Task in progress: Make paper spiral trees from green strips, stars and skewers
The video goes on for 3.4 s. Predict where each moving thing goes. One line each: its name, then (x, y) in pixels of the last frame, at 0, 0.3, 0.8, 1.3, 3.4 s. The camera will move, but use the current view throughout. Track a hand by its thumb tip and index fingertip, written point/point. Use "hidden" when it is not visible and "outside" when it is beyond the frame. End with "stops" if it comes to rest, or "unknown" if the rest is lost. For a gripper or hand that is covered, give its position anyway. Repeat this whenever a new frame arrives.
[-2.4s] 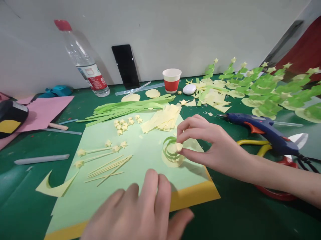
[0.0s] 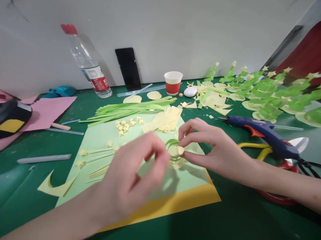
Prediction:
left hand: (167, 156)/(166, 171) (204, 235)/(175, 236) (194, 221)/(174, 230) (128, 87)/(125, 93) unknown

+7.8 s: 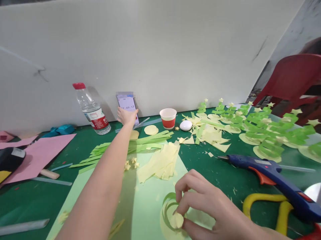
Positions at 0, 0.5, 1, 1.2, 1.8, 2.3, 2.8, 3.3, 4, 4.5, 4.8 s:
green paper spiral tree with yellow star and round base: (174, 215) (174, 215) (175, 223) (176, 229) (176, 234) (177, 231) stops
right hand: (183, 213)/(182, 225) (181, 213)/(179, 225) (183, 217)/(182, 233) (182, 220)/(183, 239) (181, 227)/outside (182, 228)/outside (183, 226)/outside (183, 227)/outside (183, 226)/outside stops

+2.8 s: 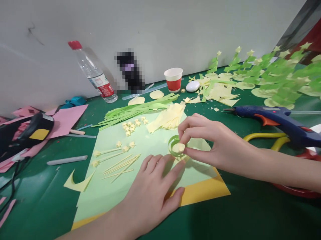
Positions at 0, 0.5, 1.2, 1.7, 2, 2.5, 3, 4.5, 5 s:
left hand: (182, 185)/(186, 166) (180, 185)/(180, 167) (176, 182)/(179, 167) (178, 181)/(179, 167) (177, 180)/(178, 162) (177, 183)/(180, 173) (180, 184)/(183, 168) (182, 194)/(174, 209) (182, 197)/(174, 210)

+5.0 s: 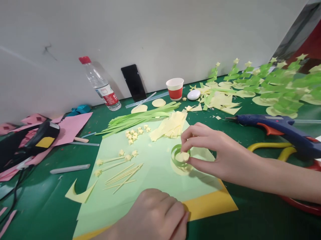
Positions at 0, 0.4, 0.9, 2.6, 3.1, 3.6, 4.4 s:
left hand: (187, 211)/(179, 226) (185, 208)/(178, 222) (184, 208)/(178, 223) (183, 129)/(190, 140) (192, 127)/(198, 132) (162, 168)/(173, 171) (170, 190)/(180, 178)
right hand: (187, 154)/(185, 161) (186, 154)/(184, 160) (185, 153)/(187, 161) (185, 154)/(176, 149) (184, 152)/(179, 154) (185, 153)/(184, 157) (186, 155)/(181, 156)

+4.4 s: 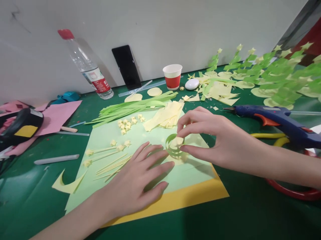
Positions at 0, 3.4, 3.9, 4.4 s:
left hand: (163, 180)/(173, 168) (176, 141)/(173, 150) (177, 143)/(173, 152) (177, 143)/(176, 148)

